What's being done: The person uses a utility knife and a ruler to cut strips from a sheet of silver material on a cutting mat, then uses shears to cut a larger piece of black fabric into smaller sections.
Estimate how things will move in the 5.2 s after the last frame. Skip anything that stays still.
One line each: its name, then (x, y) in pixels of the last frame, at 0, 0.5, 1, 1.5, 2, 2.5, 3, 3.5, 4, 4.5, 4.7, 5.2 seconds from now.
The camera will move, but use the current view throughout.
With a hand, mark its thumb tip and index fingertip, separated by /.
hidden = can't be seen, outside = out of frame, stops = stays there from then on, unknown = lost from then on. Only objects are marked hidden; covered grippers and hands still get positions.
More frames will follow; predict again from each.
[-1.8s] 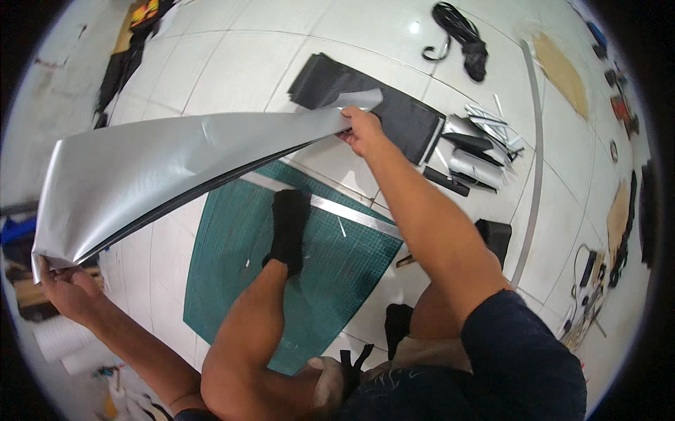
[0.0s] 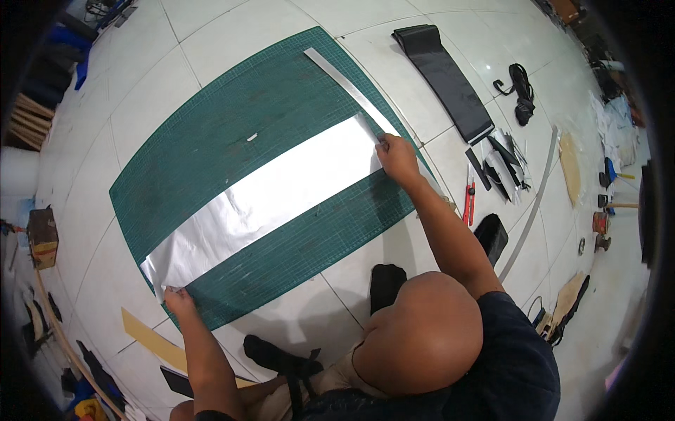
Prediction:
long silver fabric strip: (264, 200) (261, 206) (259, 207) (250, 209) (278, 189) (190, 251) stops
black fabric strip with silver backing: (447, 82) (447, 82) (447, 82) (447, 82) (447, 82) (447, 82) (447, 82) (435, 89) (441, 84) (392, 61) (314, 110) (295, 182)
left hand: (172, 285)/(174, 280) (172, 282)/(172, 281) (173, 284)/(168, 285) (192, 254)/(176, 248) (259, 234)/(245, 213) (252, 228)/(237, 212) (378, 49)/(360, 37) (407, 37)/(394, 24) (409, 32)/(402, 32) (338, 19)/(328, 22) (213, 103)/(208, 102) (229, 228)/(228, 218)
right hand: (378, 147)/(383, 139) (387, 148)/(392, 140) (387, 145)/(392, 139) (388, 146)/(392, 141) (380, 147)/(384, 143) (431, 117)/(433, 118) (414, 116)/(416, 118) (415, 117)/(417, 120) (411, 111)/(414, 118) (450, 114)/(436, 113) (396, 122)/(395, 122) (362, 152)/(367, 146)

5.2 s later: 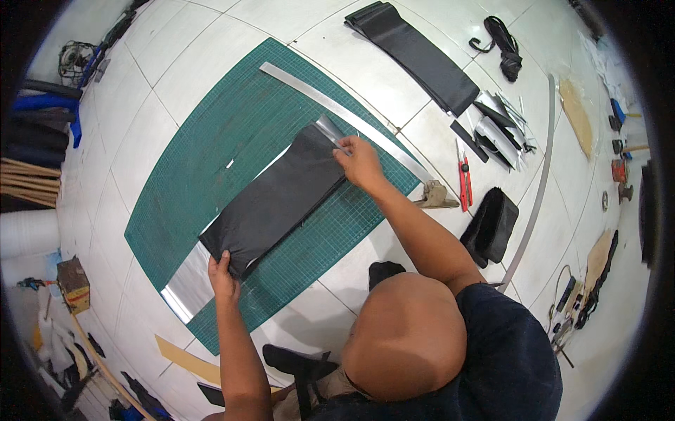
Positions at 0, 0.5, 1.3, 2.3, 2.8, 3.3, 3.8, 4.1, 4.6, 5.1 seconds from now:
black fabric strip with silver backing: (278, 196) (287, 193) (290, 190) (288, 187) (288, 190) (292, 188) (292, 187) (290, 188) (289, 187) (290, 181)
left hand: (225, 252)/(224, 242) (237, 243)/(237, 235) (238, 240)/(240, 235) (257, 259)/(251, 236) (252, 266)/(236, 245) (253, 264)/(238, 243) (255, 261)/(238, 242) (256, 260)/(239, 242) (258, 255)/(251, 240) (251, 246)/(247, 243)
right hand: (335, 152)/(341, 144) (347, 147)/(353, 144) (350, 145)/(356, 142) (352, 143)/(358, 139) (352, 142)/(358, 139) (355, 140)/(362, 138) (356, 139)/(362, 137) (354, 141)/(360, 138) (353, 142)/(360, 139) (280, 259)/(282, 254)

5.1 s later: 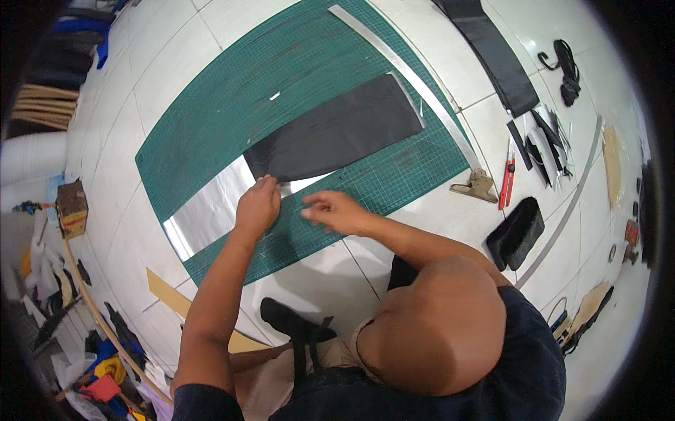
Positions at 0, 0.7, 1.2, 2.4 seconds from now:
black fabric strip with silver backing: (333, 129) (334, 131) (313, 137) (269, 170)
left hand: (277, 188)/(274, 183) (276, 192)/(272, 182) (284, 179)/(271, 164) (160, 228)/(164, 225)
right hand: (309, 207)/(310, 202) (390, 123)/(395, 131) (358, 136)/(361, 124) (388, 126)/(391, 109)

